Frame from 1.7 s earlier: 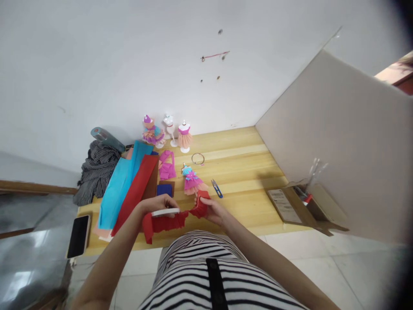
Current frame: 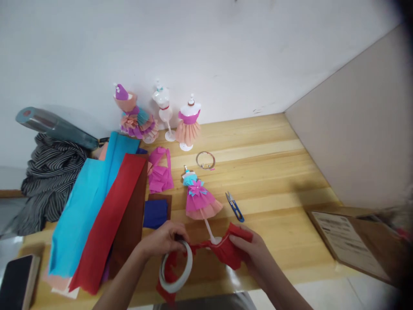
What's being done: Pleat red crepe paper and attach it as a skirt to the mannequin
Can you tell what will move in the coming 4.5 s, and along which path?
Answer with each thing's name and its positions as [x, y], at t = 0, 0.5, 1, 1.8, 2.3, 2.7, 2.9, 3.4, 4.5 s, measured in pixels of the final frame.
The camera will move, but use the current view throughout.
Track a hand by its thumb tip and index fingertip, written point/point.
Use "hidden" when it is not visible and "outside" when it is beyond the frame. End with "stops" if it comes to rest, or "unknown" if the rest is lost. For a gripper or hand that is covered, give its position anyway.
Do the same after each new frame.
pleated red crepe paper strip: [213, 247] [215, 237] [210, 231] [207, 232] [207, 225] [207, 225] [208, 225] [209, 227] [222, 219]
white tape roll: [176, 266] [181, 253] [186, 245] [186, 245] [186, 248] [188, 250] [188, 249] [190, 249] hidden
left hand: [187, 252]/[189, 248] [189, 245]/[188, 244] [180, 226]/[192, 225] [207, 213]/[203, 214] [205, 214]/[204, 218] [206, 213]/[204, 218] [206, 214]/[205, 219] [206, 215]/[205, 217] [212, 234]/[220, 227]
right hand: [229, 236]/[232, 234] [223, 226]/[227, 228] [219, 225]/[218, 223] [214, 225]/[220, 226] [215, 212]/[218, 211] [213, 213]/[218, 211] [216, 214]/[223, 214] [220, 220]/[225, 217] [228, 214]/[221, 210]

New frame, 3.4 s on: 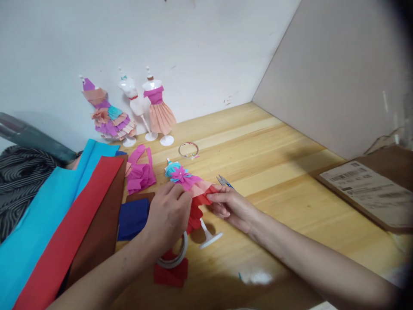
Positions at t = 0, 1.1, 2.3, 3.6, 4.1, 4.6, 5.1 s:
pleated red crepe paper strip: [196, 213] [208, 196] [195, 208] [192, 217] [191, 228] [184, 251] [187, 262]
white tape roll: [171, 249] hidden hidden [172, 241] [164, 255] [150, 273] [156, 296]
left hand: [188, 196]/[190, 202] [199, 217]/[208, 208] [190, 210]/[193, 203] [168, 219]/[170, 220] [158, 234]/[163, 234] [172, 252]/[171, 246] [166, 253]/[172, 251]
right hand: [206, 198]/[213, 196] [212, 184]/[206, 188] [210, 197]/[217, 199] [219, 208]/[221, 207] [221, 210]/[222, 205] [225, 208]/[226, 206] [233, 210]/[234, 211]

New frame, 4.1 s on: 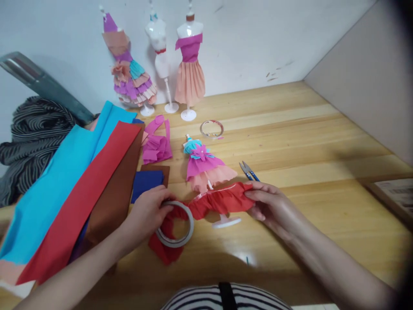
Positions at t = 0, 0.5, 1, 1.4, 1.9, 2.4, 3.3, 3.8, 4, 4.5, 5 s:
pleated red crepe paper strip: [205, 206] [198, 226] [202, 237] [223, 236] [223, 230] [221, 219] [213, 207] [221, 208] [222, 208] [227, 210] [220, 211]
white tape roll: [174, 224] [160, 246] [166, 285] [178, 282] [193, 279] [186, 257] [179, 229] [188, 231] stops
left hand: [170, 204]/[175, 205] [187, 225]/[185, 218] [183, 225]/[187, 224] [175, 248]/[192, 261] [188, 222]/[194, 225] [189, 226]/[191, 225] [176, 203]/[186, 206] [193, 206]/[193, 211] [199, 206]/[208, 206] [218, 204]/[215, 204] [209, 200]/[204, 216]
right hand: [243, 195]/[245, 191] [252, 194]/[252, 192] [266, 198]/[263, 199] [358, 234]/[324, 232] [294, 204]/[290, 207] [262, 191]/[253, 189] [252, 181]/[249, 177] [256, 181]/[254, 176] [258, 183]/[259, 181] [266, 188]/[267, 190] [249, 190]/[244, 186]

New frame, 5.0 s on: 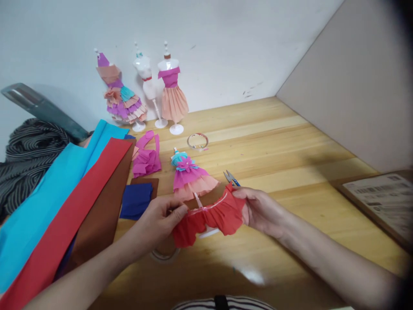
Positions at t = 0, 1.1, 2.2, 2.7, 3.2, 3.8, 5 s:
pleated red crepe paper strip: [203, 220] [203, 218] [197, 217] [196, 212] [194, 210] [194, 209] [194, 202]
left hand: [190, 210]/[187, 225] [198, 212]/[187, 223] [198, 203]/[196, 204] [193, 201]/[192, 195] [188, 199]/[192, 190] [187, 197]/[186, 180] [186, 192]/[189, 175]
right hand: [231, 198]/[225, 194] [244, 216]/[235, 187] [217, 199]/[209, 200] [217, 195]/[214, 201] [215, 210]/[208, 213] [223, 213]/[214, 216] [213, 194]/[207, 198]

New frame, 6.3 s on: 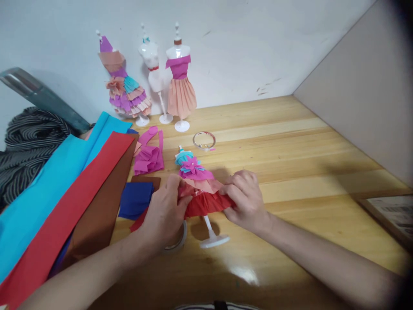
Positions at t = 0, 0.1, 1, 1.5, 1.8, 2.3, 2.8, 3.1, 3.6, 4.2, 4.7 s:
left hand: [187, 194]/[182, 194] [186, 194]/[181, 195] [180, 193]/[186, 182] [178, 193]/[185, 183] [176, 193]/[184, 183] [180, 194]/[184, 185] [188, 193]/[187, 186] [187, 193]/[187, 186] [188, 194]/[188, 188] [189, 193]/[190, 188] [191, 191]/[190, 185]
right hand: [223, 191]/[221, 197] [223, 191]/[221, 197] [221, 197]/[210, 185] [226, 188]/[218, 184] [225, 185]/[221, 188] [221, 210]/[209, 188] [221, 197]/[205, 178] [218, 192]/[206, 181] [219, 188]/[209, 184] [217, 189]/[210, 184] [214, 186]/[212, 188]

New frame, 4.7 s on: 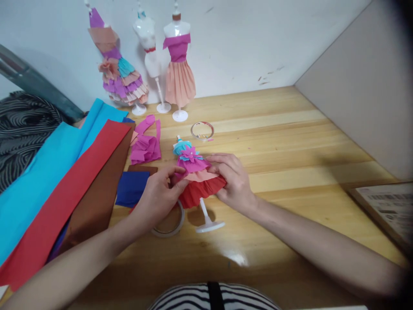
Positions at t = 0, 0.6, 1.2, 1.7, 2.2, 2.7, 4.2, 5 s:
pleated red crepe paper strip: [197, 191] [197, 192] [191, 196] [186, 216] [176, 227] [176, 239] [201, 235] [199, 224]
white tape roll: [167, 220] [167, 220] [167, 220] [149, 243] [119, 272] [115, 271] [156, 271] [161, 272]
left hand: [187, 180]/[186, 174] [185, 187]/[185, 177] [157, 197]/[161, 188] [153, 215]/[163, 221] [154, 239]/[155, 240] [150, 258]/[156, 239] [185, 249]/[183, 258] [173, 244]/[179, 249]

